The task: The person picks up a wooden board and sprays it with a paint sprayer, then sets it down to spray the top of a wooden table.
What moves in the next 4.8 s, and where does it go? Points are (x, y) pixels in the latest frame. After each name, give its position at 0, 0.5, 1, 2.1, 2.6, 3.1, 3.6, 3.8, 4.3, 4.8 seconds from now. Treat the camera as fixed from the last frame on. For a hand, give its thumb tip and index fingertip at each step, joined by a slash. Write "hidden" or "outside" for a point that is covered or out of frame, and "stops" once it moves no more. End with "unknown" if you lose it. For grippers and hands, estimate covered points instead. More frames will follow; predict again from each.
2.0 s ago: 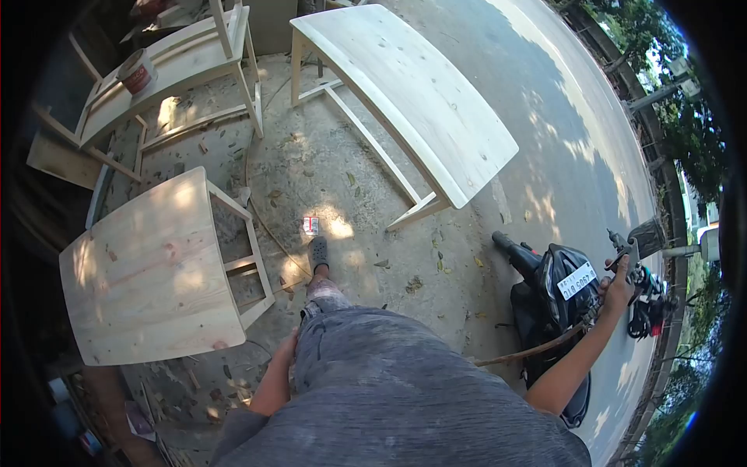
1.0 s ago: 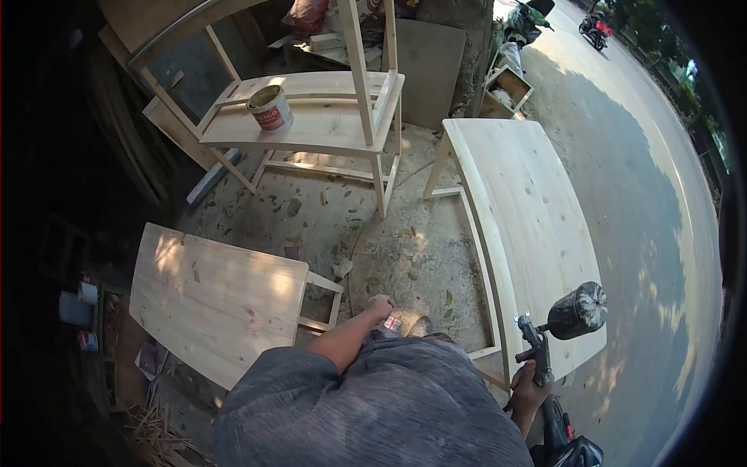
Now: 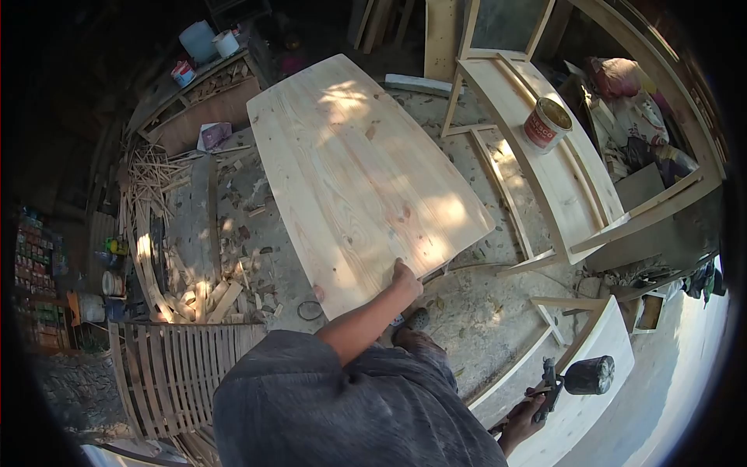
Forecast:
paint spray gun with cup: (563, 383) (595, 359) (474, 233) (239, 67) (235, 69) (216, 78) (179, 92) (163, 120) (117, 198) (114, 240)
brown plywood board with black edge: (204, 120) (204, 120) (204, 120) (204, 120) (204, 120) (226, 112) (226, 90) (224, 54) (154, 52) (212, 133)
pine table with reddish knots: (362, 187) (392, 167) (446, 196) stops
left hand: (400, 258)/(407, 260) (475, 233)/(480, 237) (343, 246)/(340, 250) (197, 154)/(194, 160) (213, 103)/(213, 103) (211, 105)/(214, 103) (194, 92)/(195, 91) (184, 66)/(189, 60) (173, 18)/(185, 11) (220, 39)/(269, 45)
right hand: (543, 395)/(530, 391) (574, 369)/(561, 370) (445, 260)/(443, 266) (228, 78)/(235, 78) (225, 75)/(226, 81) (211, 82)/(212, 89) (177, 92)/(179, 99) (160, 118)/(162, 124) (120, 186)/(126, 189) (121, 226)/(128, 227)

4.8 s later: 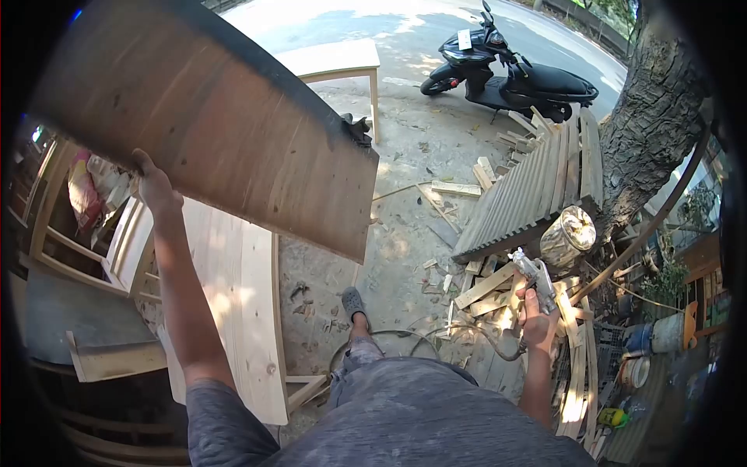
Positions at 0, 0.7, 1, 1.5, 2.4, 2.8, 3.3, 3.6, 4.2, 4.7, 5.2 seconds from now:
paint spray gun with cup: (546, 263) (487, 171) (489, 144) (468, 113) (443, 87) (412, 58) (396, 55) (400, 45) (369, 43) (291, 56) (254, 59)
brown plywood board with black edge: (222, 134) (337, 129) (310, 86) (351, 95) (286, 64) (311, 92) (322, 104) (319, 106) (305, 108) (272, 118) (244, 118)
left hand: (135, 148)/(146, 152) (290, 99)/(290, 110) (291, 85)/(288, 94) (328, 103)/(323, 109) (260, 74)/(258, 85) (267, 93)/(273, 106) (281, 102)/(292, 111) (281, 97)/(290, 107) (278, 98)/(282, 109) (269, 105)/(270, 110) (257, 105)/(258, 109)
right hand: (530, 288)/(520, 295) (469, 182)/(464, 195) (474, 153)/(468, 165) (454, 119)/(450, 131) (430, 93)/(428, 104) (401, 63)/(399, 74) (386, 62)/(387, 69) (393, 48)/(395, 55) (363, 46)/(365, 52) (287, 59)/(290, 63) (252, 62)/(254, 65)

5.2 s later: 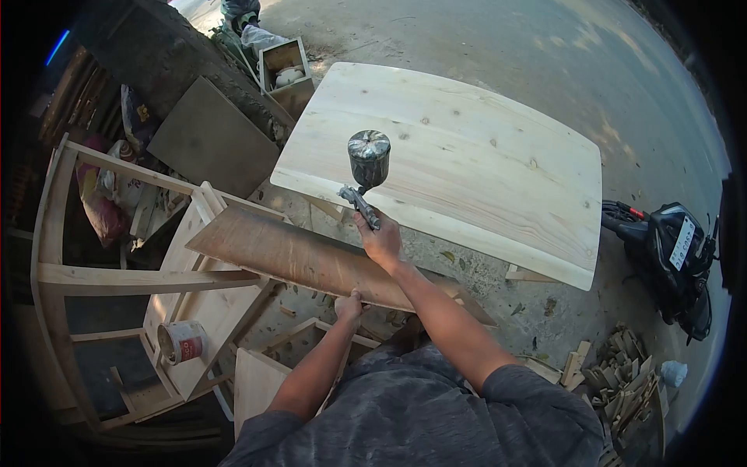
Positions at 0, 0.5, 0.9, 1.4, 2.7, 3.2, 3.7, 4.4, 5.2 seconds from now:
paint spray gun with cup: (364, 187) (533, 198) (615, 296) (601, 375) (624, 440) (646, 419) (588, 461) outside outside
brown plywood board with black edge: (327, 263) (346, 272) (377, 293) (416, 325) (488, 365) (451, 416) outside outside outside
left hand: (356, 288)/(357, 293) (354, 292)/(354, 295) (349, 307)/(354, 306) (342, 339)/(345, 341) (473, 375)/(472, 370) (466, 429)/(467, 422) outside outside outside
right hand: (358, 214)/(363, 211) (517, 210)/(516, 213) (600, 301)/(594, 303) (585, 388)/(576, 386) (610, 447)/(606, 440) (631, 430)/(634, 417) outside/(570, 462) outside outside

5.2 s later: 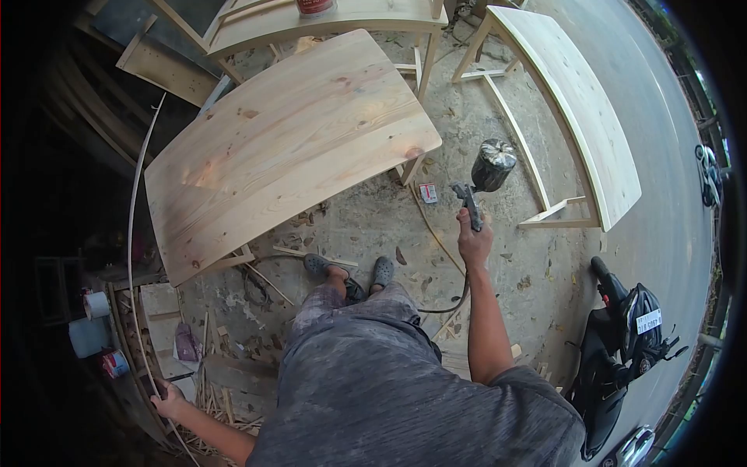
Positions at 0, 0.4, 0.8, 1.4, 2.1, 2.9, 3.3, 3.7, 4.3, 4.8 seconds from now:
paint spray gun with cup: (477, 190) (469, 164) (279, 230) (170, 270) (262, 119) (345, 41) (224, 98) (152, 165) (154, 237) (243, 253)
brown plywood board with black edge: (132, 263) (125, 291) (110, 294) (110, 306) (112, 226) (126, 178) (118, 208) (106, 234) (110, 235) (132, 217)
left hand: (150, 397)/(145, 386) (143, 407)/(141, 394) (129, 400)/(129, 388) (129, 409)/(130, 400) (110, 356)/(111, 347) (97, 314)/(101, 306) (99, 315)/(103, 307) (97, 317)/(101, 311) (104, 290)/(108, 283) (122, 273)/(125, 267)
right hand: (463, 210)/(466, 212) (449, 180)/(450, 186) (274, 252)/(286, 251) (176, 287)/(182, 280) (253, 138)/(264, 140) (333, 53)/(344, 59) (217, 113)/(228, 116) (151, 181)/(160, 180) (155, 255)/(161, 248) (234, 276)/(248, 275)

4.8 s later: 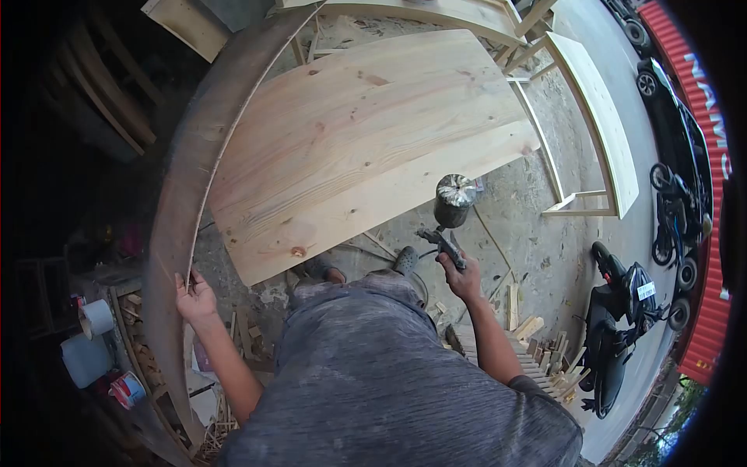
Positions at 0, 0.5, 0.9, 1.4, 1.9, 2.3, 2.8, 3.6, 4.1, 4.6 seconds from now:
paint spray gun with cup: (447, 229) (596, 242) (588, 250) (585, 252) (587, 287) (571, 337) (545, 417) (528, 428) (539, 418) (522, 427)
brown plywood board with black edge: (193, 187) (351, 176) (391, 148) (404, 155) (409, 170) (395, 227) (388, 257) (335, 316) (337, 363) (371, 367)
left hand: (174, 275)/(177, 265) (317, 270)/(310, 252) (385, 218)/(381, 204) (390, 204)/(391, 198) (371, 216)/(372, 210) (344, 280)/(343, 273) (331, 295)/(339, 292) (271, 362)/(284, 343) (283, 416)/(284, 400) (321, 406)/(329, 389)
right hand: (441, 255)/(443, 254) (585, 249)/(575, 250) (581, 262)/(571, 263) (579, 264)/(567, 265) (580, 296)/(568, 295) (561, 347)/(553, 341) (533, 424)/(521, 420) (518, 435)/(508, 429) (526, 423)/(515, 418) (511, 435)/(501, 430)

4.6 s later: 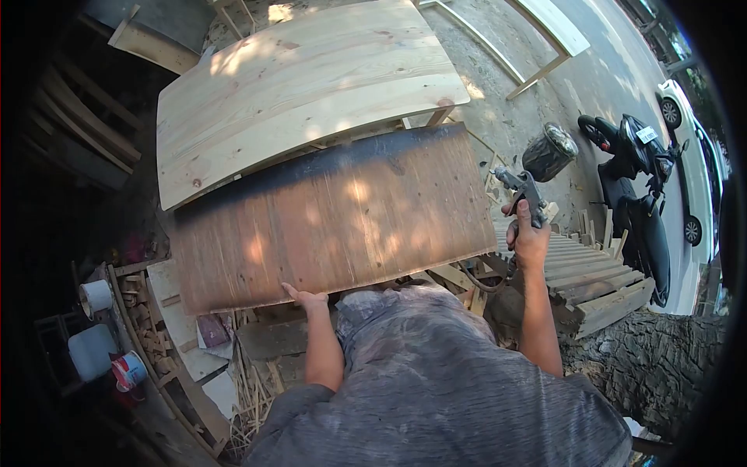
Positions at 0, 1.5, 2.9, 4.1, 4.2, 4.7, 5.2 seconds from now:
paint spray gun with cup: (533, 181) (502, 169) (493, 148) (460, 154) (452, 154) (537, 147) (456, 162)
brown plywood board with black edge: (333, 224) (332, 213) (347, 204) (344, 207) (345, 208) (349, 202) hidden
left hand: (281, 283)/(295, 270) (276, 289)/(288, 278) (284, 289)/(288, 289) stops
right hand: (524, 198)/(510, 211) (495, 187)/(487, 204) (484, 162)/(479, 172) (450, 175)/(449, 179) (445, 179)/(444, 182) (521, 154)/(521, 161) (438, 182)/(441, 188)

